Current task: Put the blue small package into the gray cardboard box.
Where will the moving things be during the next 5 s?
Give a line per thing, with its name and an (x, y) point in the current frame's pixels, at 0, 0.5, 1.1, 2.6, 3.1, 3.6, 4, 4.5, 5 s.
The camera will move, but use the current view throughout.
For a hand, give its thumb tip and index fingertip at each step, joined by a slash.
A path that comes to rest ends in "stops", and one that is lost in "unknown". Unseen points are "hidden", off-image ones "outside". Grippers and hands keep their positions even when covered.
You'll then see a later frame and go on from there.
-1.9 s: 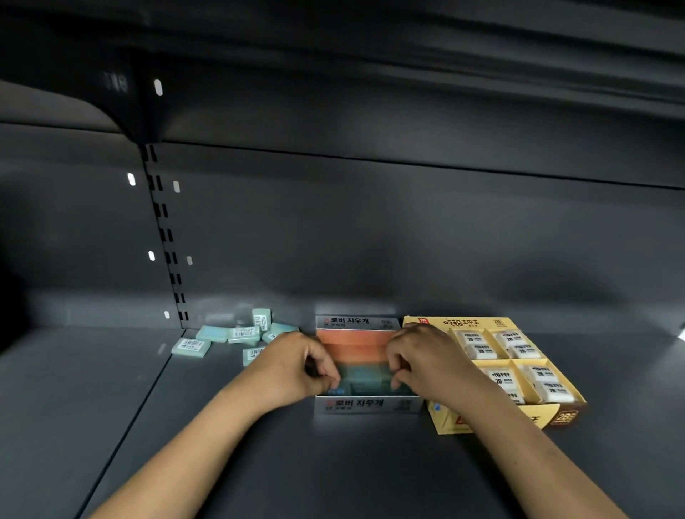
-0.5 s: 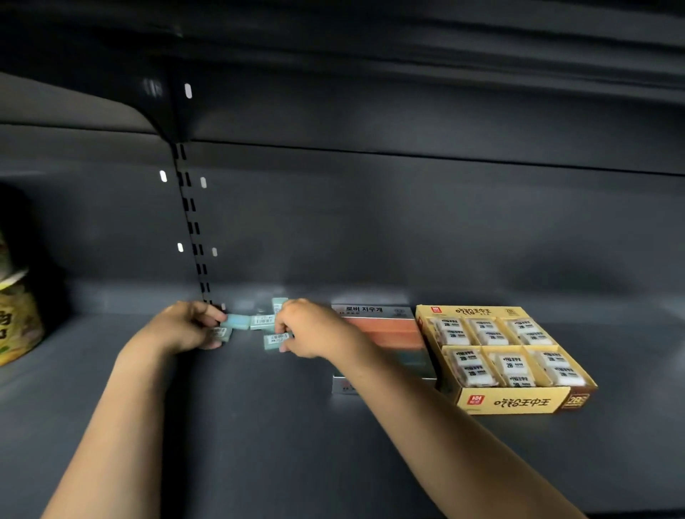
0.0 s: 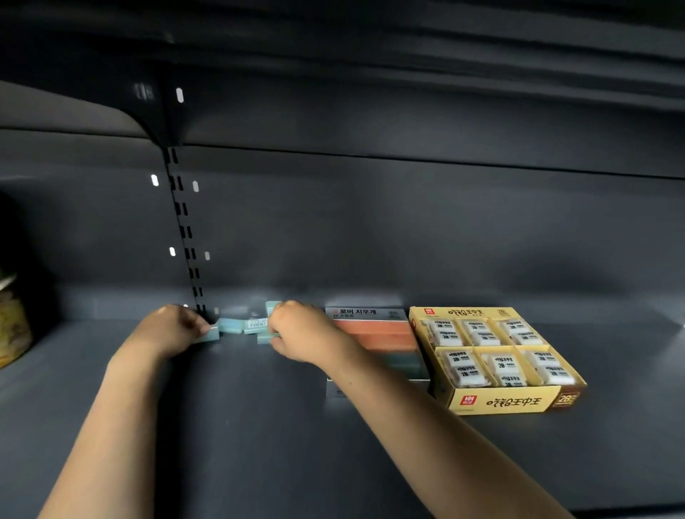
small blue eraser pack: (208, 334) (313, 316) (384, 369) hidden hidden hidden hidden hidden hidden
small blue eraser pack: (267, 337) (376, 316) (410, 362) hidden hidden hidden hidden hidden hidden
small blue eraser pack: (230, 325) (230, 325) (230, 325) (229, 326) (230, 329) (244, 296) (340, 338) (346, 353) (348, 355)
small blue eraser pack: (288, 328) (288, 328) (288, 328) (290, 330) (285, 326) (299, 315) (372, 339) (374, 355) (370, 355)
left hand: (204, 329)/(208, 334) (306, 311)/(312, 315) (385, 363)/(385, 361) (217, 336)/(227, 321) (234, 340)/(228, 326) (251, 309)/(248, 296) (347, 356)/(346, 335) (354, 363)/(352, 351) (348, 359)/(344, 348)
right hand: (274, 330)/(275, 326) (381, 312)/(376, 311) (408, 351)/(400, 349) (297, 318)/(300, 321) (288, 334)/(291, 310) (314, 310)/(306, 313) (382, 327)/(375, 330) (372, 349)/(373, 341) (366, 362)/(367, 344)

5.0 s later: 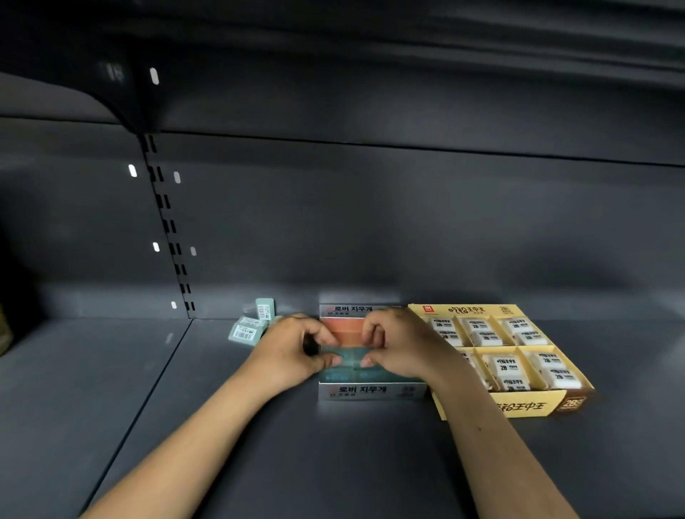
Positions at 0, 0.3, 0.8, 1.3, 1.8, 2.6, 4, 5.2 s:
small blue eraser pack: (245, 334) (244, 335) (242, 337) (245, 345) (245, 342) (335, 377) hidden hidden
small blue eraser pack: (286, 323) (286, 323) (283, 325) (275, 330) (299, 301) (396, 358) hidden hidden
small blue eraser pack: (254, 323) (254, 323) (254, 323) (254, 323) (254, 323) (254, 323) (249, 328) (231, 329)
left hand: (342, 360)/(337, 350) (300, 310)/(304, 316) (246, 352)/(249, 327) (248, 358)/(246, 341) (254, 332)/(247, 335) (343, 364)/(342, 363) (241, 329)/(248, 324) (232, 321)/(229, 329)
right hand: (361, 364)/(362, 345) (355, 349)/(359, 352) (302, 318)/(296, 317) (294, 319)/(287, 309) (313, 300)/(307, 296) (412, 350)/(402, 349) (303, 308)/(299, 299) (261, 307)/(264, 300)

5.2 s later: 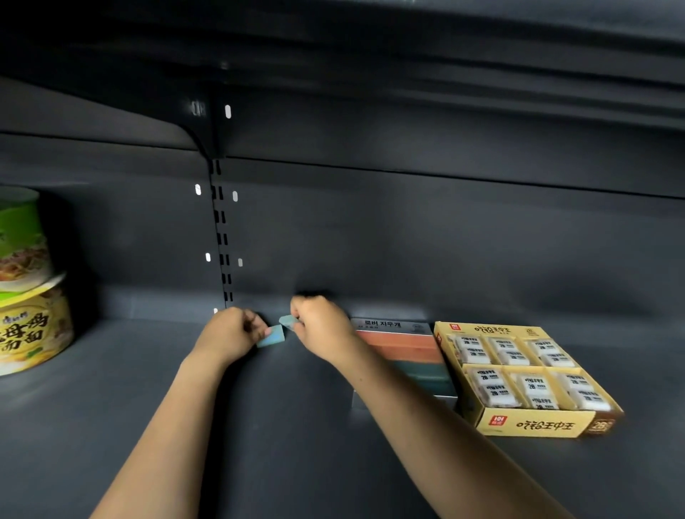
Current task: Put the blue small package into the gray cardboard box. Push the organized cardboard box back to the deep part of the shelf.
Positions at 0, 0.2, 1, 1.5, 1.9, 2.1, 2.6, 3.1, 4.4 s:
small blue eraser pack: (271, 336) (279, 329) (413, 379) (408, 384) (407, 385) (405, 384) hidden hidden hidden
small blue eraser pack: (288, 321) (310, 305) (435, 358) (430, 372) (429, 386) (429, 387) hidden hidden hidden
left hand: (269, 329)/(266, 336) (269, 327)/(274, 331) (413, 373)/(409, 375) (409, 377)/(415, 372) (395, 373)/(402, 374) (394, 376)/(401, 377) (396, 382)/(399, 384) (355, 330)/(369, 330) (365, 375)/(367, 347)
right hand: (297, 317)/(299, 310) (316, 305)/(319, 301) (440, 366)/(435, 357) (436, 386)/(431, 377) (439, 401)/(431, 399) (454, 397)/(433, 396) (450, 383)/(435, 389) (442, 364)/(419, 367) (399, 391)/(398, 349)

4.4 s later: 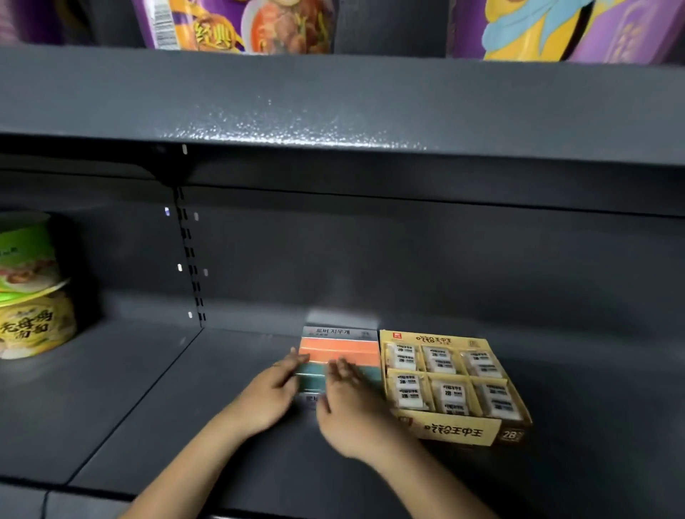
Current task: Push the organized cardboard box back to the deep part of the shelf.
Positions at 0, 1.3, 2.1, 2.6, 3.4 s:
left hand: (296, 374)/(308, 351) (414, 368)/(419, 331) (389, 368)/(391, 336) (392, 365)/(392, 331) (429, 373)/(430, 342)
right hand: (319, 389)/(332, 353) (458, 366)/(457, 336) (455, 366)/(438, 342) (502, 328)/(480, 320) (463, 368)/(453, 340)

